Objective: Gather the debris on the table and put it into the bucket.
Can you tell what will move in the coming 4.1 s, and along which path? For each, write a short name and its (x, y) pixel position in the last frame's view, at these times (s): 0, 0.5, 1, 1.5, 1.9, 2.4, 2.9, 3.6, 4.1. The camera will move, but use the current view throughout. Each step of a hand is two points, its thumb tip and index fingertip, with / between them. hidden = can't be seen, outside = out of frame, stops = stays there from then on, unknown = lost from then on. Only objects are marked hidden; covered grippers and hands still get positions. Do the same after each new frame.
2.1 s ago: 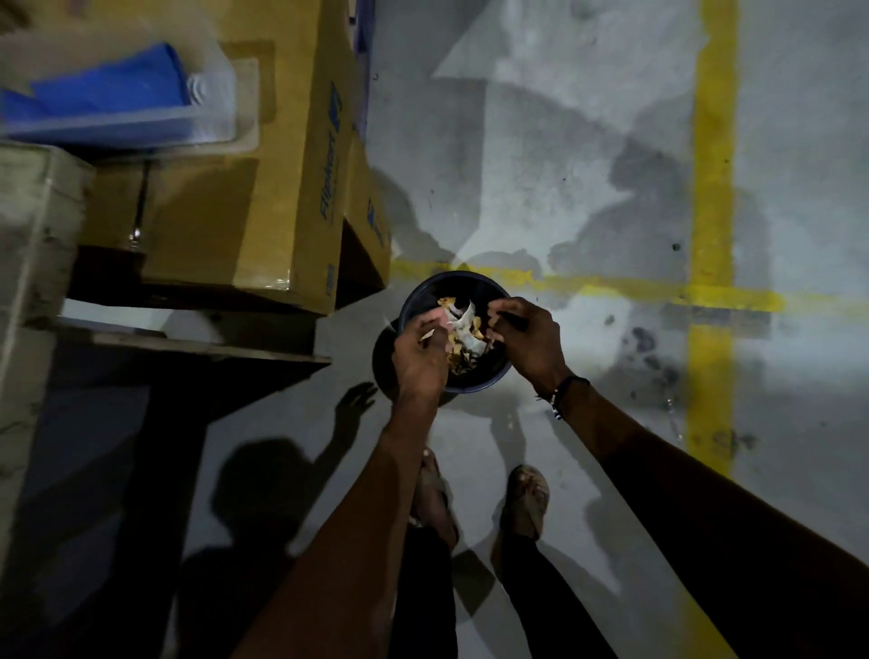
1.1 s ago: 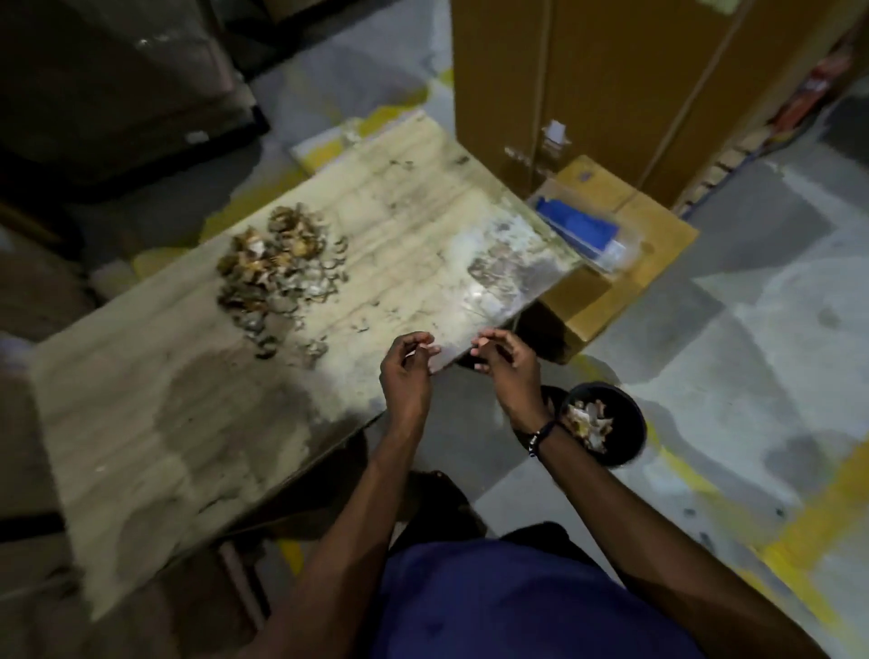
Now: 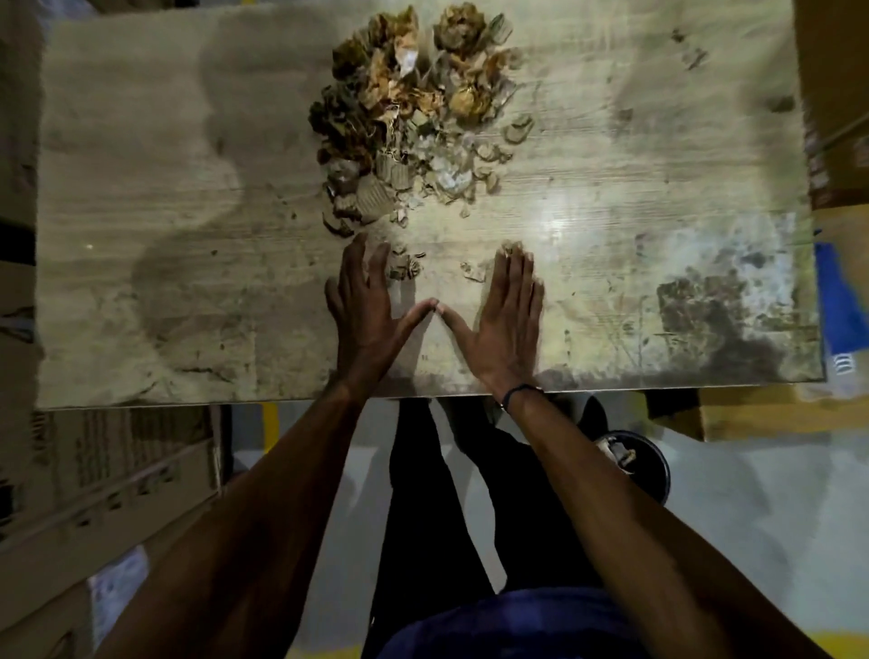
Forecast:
bunch of grey-brown cardboard scraps: (407, 179) (412, 184) (421, 199) (415, 173) (427, 187) (424, 151) (470, 38) (858, 332) outside
left hand: (431, 294)/(382, 246) (411, 227)/(328, 139) (416, 217)/(363, 160) (396, 162)/(389, 147) (412, 172)/(415, 168) (415, 136)/(414, 126) (459, 11)/outside outside outside
right hand: (442, 303)/(509, 252) (433, 218)/(499, 149) (446, 177)/(481, 140) (420, 162)/(417, 143) (423, 179)/(422, 162) (428, 141)/(421, 119) outside outside outside

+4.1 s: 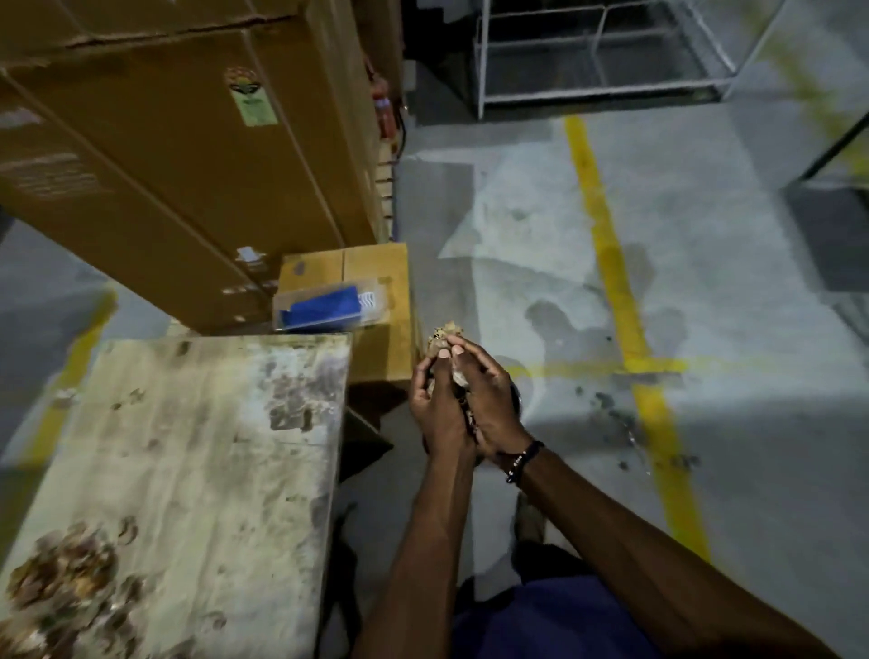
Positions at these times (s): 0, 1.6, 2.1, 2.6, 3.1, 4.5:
bunch of grey-brown cardboard scraps: (451, 353) (488, 407) stops
left hand: (447, 358)/(445, 350) (477, 385)/(479, 384) (471, 385)/(476, 380) (384, 426)/(392, 413) (214, 577)/(214, 565) (140, 608)/(86, 651)
right hand: (455, 354)/(447, 340) (503, 380)/(497, 383) (513, 375)/(500, 372) (444, 383)/(423, 387) (268, 480)/(255, 487) (137, 562)/(132, 517)

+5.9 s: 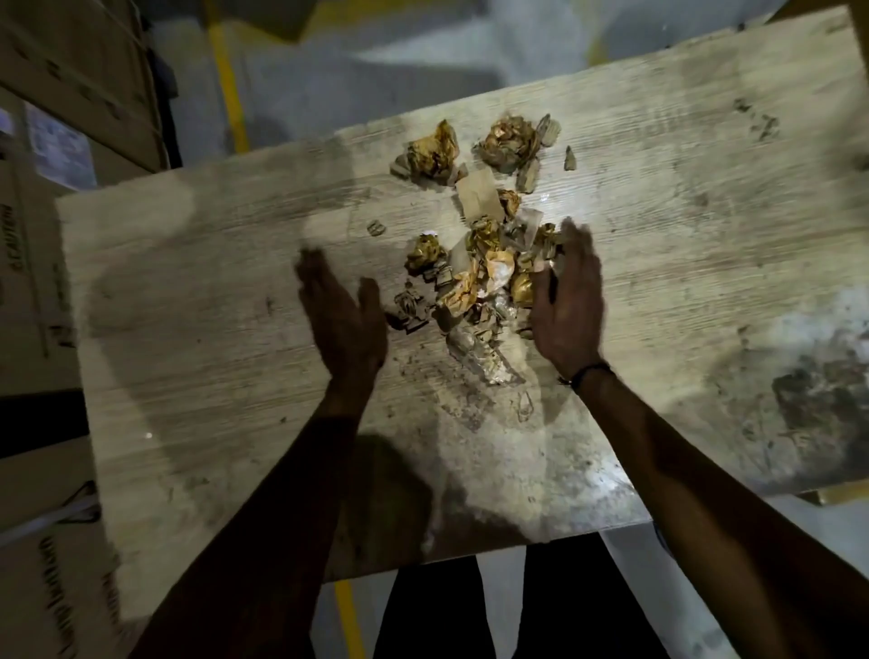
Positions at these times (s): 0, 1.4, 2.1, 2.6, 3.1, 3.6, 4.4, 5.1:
bunch of orange tape and paper scraps: (486, 272) (487, 267) (820, 363) outside outside (817, 623) (691, 511) (684, 508)
left hand: (359, 275)/(309, 252) (482, 242)/(469, 226) outside outside outside outside (725, 523)/(737, 525) outside
right hand: (545, 259)/(573, 223) (499, 238)/(495, 225) outside outside outside outside (748, 554)/(737, 541) outside

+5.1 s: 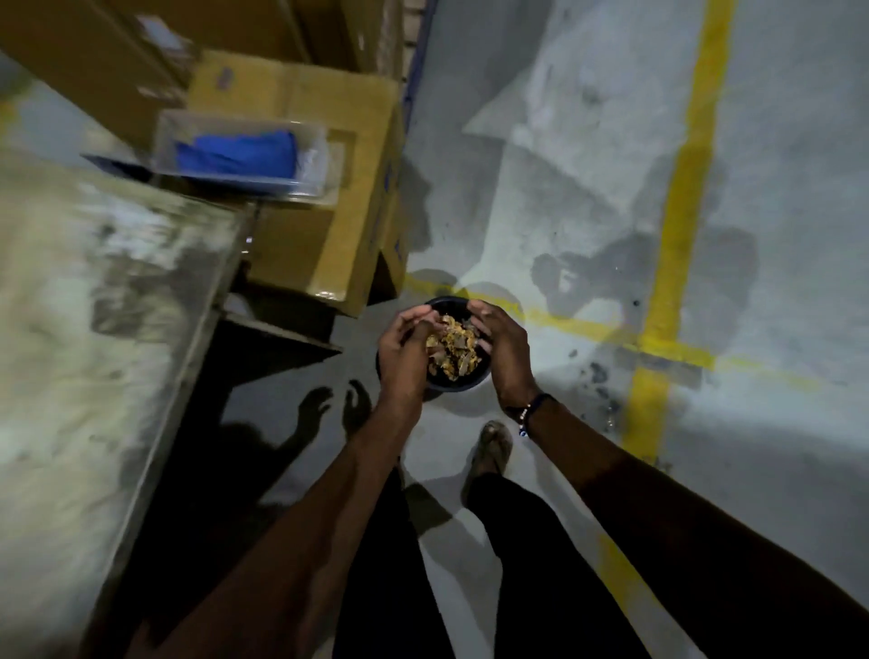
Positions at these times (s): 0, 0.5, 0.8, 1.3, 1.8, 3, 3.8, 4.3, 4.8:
left hand: (429, 322)/(432, 313) (133, 471)/(131, 454) outside outside outside outside outside outside outside
right hand: (477, 315)/(464, 310) (197, 424)/(177, 416) outside outside outside outside outside outside outside

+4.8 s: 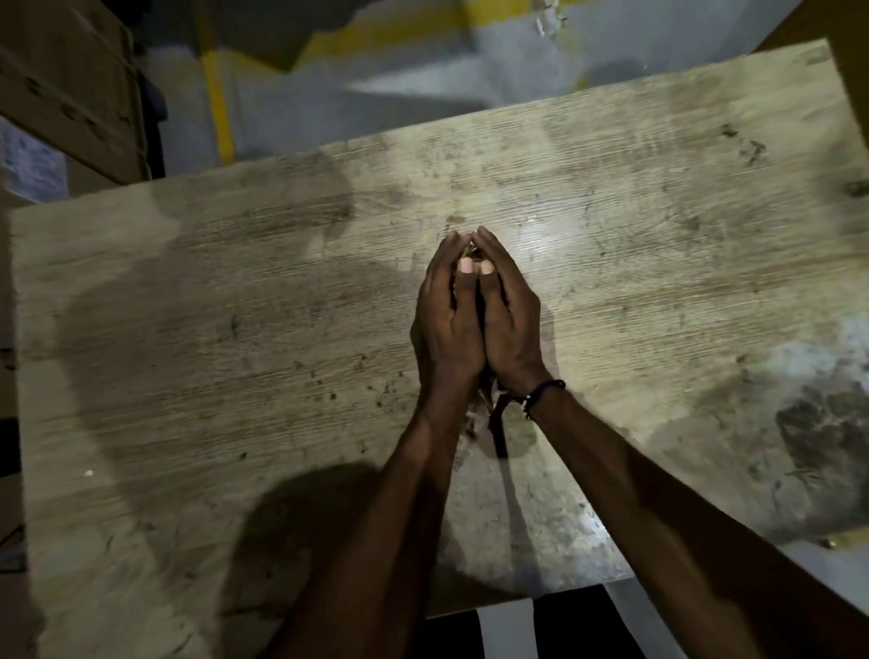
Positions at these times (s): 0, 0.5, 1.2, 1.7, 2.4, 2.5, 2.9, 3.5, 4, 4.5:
bunch of crumpled brown tape wads: (474, 265) (482, 319) (578, 282) outside outside outside (793, 616) (691, 547) stops
left hand: (462, 265)/(462, 239) (464, 294)/(470, 274) (619, 257)/(658, 204) outside outside outside outside (761, 554)/(758, 553) (820, 621)/(833, 630) outside
right hand: (484, 266)/(478, 239) (490, 298)/(477, 281) (698, 255)/(627, 214) outside outside outside outside (776, 603)/(762, 579) (835, 656)/(833, 636) outside

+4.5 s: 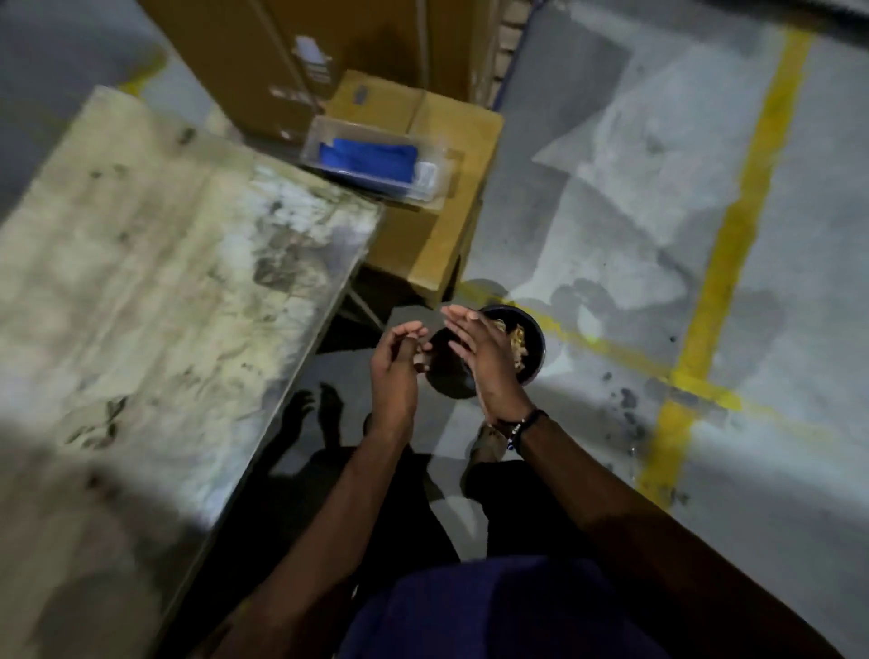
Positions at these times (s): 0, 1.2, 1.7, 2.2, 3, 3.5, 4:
small flat cardboard scraps: (98, 424) (85, 432) (12, 375) (37, 385) (39, 395) (57, 400) (59, 398)
left hand: (408, 338)/(423, 330) (102, 415)/(19, 436) (19, 357)/outside (39, 386)/(13, 377) (52, 415)/outside (52, 412)/(53, 401) (58, 412)/(57, 407)
right hand: (465, 319)/(444, 313) (68, 412)/(50, 367) outside (29, 382)/(4, 364) (88, 377)/(61, 356) (66, 390)/(54, 386) (63, 406)/(51, 390)

